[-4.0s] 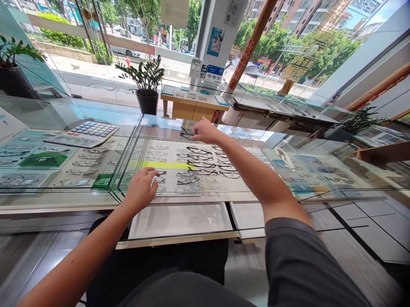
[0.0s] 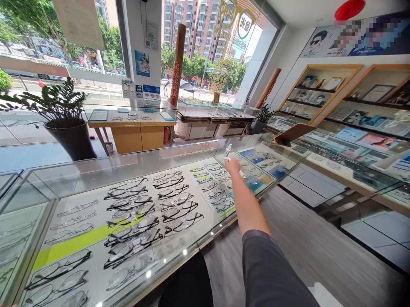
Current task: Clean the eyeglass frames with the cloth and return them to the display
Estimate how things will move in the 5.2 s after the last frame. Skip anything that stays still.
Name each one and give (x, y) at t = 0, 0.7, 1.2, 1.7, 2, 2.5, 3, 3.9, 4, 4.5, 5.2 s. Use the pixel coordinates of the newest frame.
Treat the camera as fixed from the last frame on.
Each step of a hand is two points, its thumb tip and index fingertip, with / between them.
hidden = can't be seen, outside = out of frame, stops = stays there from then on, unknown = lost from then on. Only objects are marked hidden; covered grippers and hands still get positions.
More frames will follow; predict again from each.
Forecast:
black-framed eyeglasses: (183, 223) (183, 223) (183, 223) (183, 223) (183, 223) (183, 223) (191, 219) (135, 147) (104, 153) (60, 200) (57, 213)
beige cleaning cloth: (228, 159) (232, 144) (117, 179) (16, 238) (10, 242) (5, 230) stops
small white spray bottle: (228, 150) (226, 142) (115, 148) (73, 179) (45, 200) (6, 207) (2, 214) outside outside outside outside
right hand: (225, 160)/(227, 160) (224, 144)/(222, 144) (112, 156)/(108, 154) unknown

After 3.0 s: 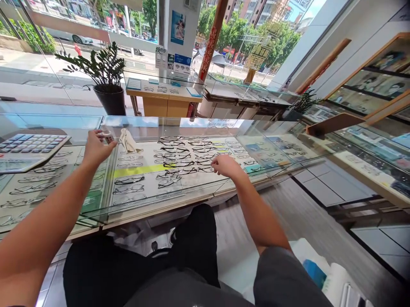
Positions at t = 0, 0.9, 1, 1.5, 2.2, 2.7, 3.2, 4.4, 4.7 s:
black-framed eyeglasses: (216, 168) (190, 103) (174, 103) (147, 130) (146, 136) (143, 137) (145, 136) (156, 134) (157, 133)
small white spray bottle: (106, 137) (104, 133) (103, 132) (101, 128) stops
left hand: (115, 142)/(102, 133) (111, 133)/(120, 144) (109, 132)/(120, 149) (139, 130)/(143, 133) (144, 135)/(141, 137) (145, 138)/(140, 137) (146, 137)/(141, 136) (153, 143)/(154, 144) (150, 140)/(151, 141)
right hand: (216, 168)/(212, 172) (193, 95)/(195, 99) (177, 101)/(174, 104) (151, 132)/(144, 132) (149, 138)/(141, 138) (147, 139)/(143, 139) (145, 137)/(149, 140) (158, 126)/(160, 131) (161, 125)/(161, 128)

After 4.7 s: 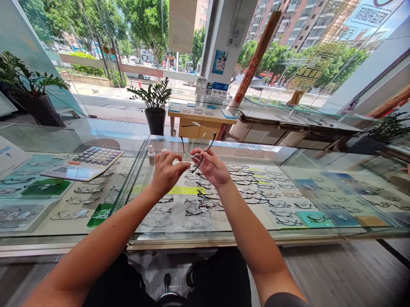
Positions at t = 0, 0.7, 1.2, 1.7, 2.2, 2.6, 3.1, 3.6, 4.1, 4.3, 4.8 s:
black-framed eyeglasses: (196, 159) (210, 152) (208, 149) (198, 154) (187, 161) (195, 157) (196, 156) stops
beige cleaning cloth: (165, 153) (165, 153) (165, 153) (165, 153) (165, 153) (165, 153) (165, 153) (165, 153) (165, 153) (165, 153) (167, 163)
small white spray bottle: (151, 154) (151, 154) (153, 143) (166, 156) (169, 162) (171, 161) (172, 161) (132, 148) (135, 150) stops
left hand: (187, 165)/(188, 166) (159, 152)/(145, 138) (160, 143)/(160, 148) (167, 144)/(172, 156) (173, 151)/(174, 165) (182, 159)/(176, 171) (177, 155)/(175, 165) (143, 150)/(137, 147) (142, 149)/(126, 141) (156, 149)/(154, 147) (164, 156)/(157, 162)
right hand: (203, 153)/(201, 154) (215, 149)/(214, 148) (206, 150)/(209, 152) (194, 154)/(197, 157) (184, 162)/(186, 165) (192, 155)/(193, 160) (194, 155)/(194, 159) (196, 155)/(197, 157) stops

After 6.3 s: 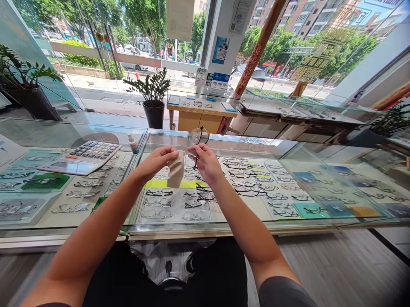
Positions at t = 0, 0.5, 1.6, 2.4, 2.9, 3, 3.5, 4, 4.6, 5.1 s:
beige cleaning cloth: (176, 169) (187, 184) (189, 178) (187, 166) (185, 175) (186, 174) (185, 176) (188, 174) (183, 173) (184, 173)
left hand: (181, 153)/(173, 159) (188, 173)/(180, 174) (186, 157)/(177, 163) (183, 152)/(178, 158) (187, 156)/(186, 164) (190, 159)/(182, 164) (196, 165)/(190, 169) (193, 163)/(193, 162) (192, 158)/(189, 162) (190, 155)/(184, 167)
right hand: (195, 145)/(196, 149) (200, 141)/(202, 145) (198, 142)/(200, 146) (194, 146)/(195, 149) (190, 150)/(192, 153) (191, 150)/(192, 153) (191, 151)/(192, 154) (195, 148)/(195, 151) (188, 150)/(187, 156) (192, 150)/(191, 156)

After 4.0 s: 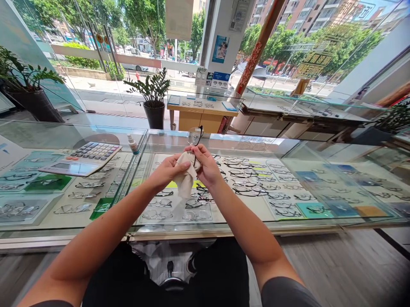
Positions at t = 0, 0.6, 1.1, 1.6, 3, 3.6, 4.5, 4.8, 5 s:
black-framed eyeglasses: (195, 147) (190, 148) (191, 149) (191, 150) (185, 156) (183, 156) stops
beige cleaning cloth: (186, 174) (181, 174) (183, 173) (182, 171) (175, 163) (175, 160) (173, 164) stops
left hand: (193, 163)/(193, 162) (192, 158)/(189, 162) (189, 155)/(184, 167) (195, 166)/(190, 163) (176, 145)/(173, 158) (185, 156)/(181, 153) (173, 150)/(176, 159) (181, 160)/(179, 154) (184, 162)/(179, 155)
right hand: (195, 148)/(195, 151) (188, 150)/(186, 155) (191, 150)/(190, 156) (189, 150)/(192, 155) (184, 158)/(186, 162) (183, 159)/(182, 161) stops

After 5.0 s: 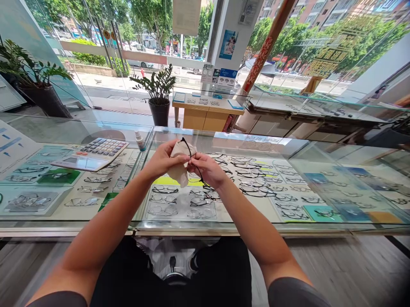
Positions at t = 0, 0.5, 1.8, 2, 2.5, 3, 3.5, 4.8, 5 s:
black-framed eyeglasses: (190, 157) (189, 158) (190, 157) (192, 157) (189, 158) (209, 144) (200, 148) (213, 138) (214, 139)
beige cleaning cloth: (179, 163) (178, 165) (183, 161) (183, 161) (180, 163) (186, 158) (192, 172) (184, 160) (171, 152)
left hand: (192, 160)/(186, 153) (190, 152)/(181, 156) (184, 145)/(184, 156) (184, 153)/(185, 157) (188, 146)/(182, 154) (181, 141)/(184, 150) (197, 157)/(193, 168) (180, 139)/(180, 147) (167, 130)/(169, 135)
right hand: (190, 160)/(188, 161) (188, 163)/(187, 165) (190, 160)/(188, 163) (192, 159)/(193, 162) (188, 162)/(187, 165) (208, 145)/(207, 148) (199, 150)/(198, 153) (213, 138)/(214, 142) (214, 138)/(215, 141)

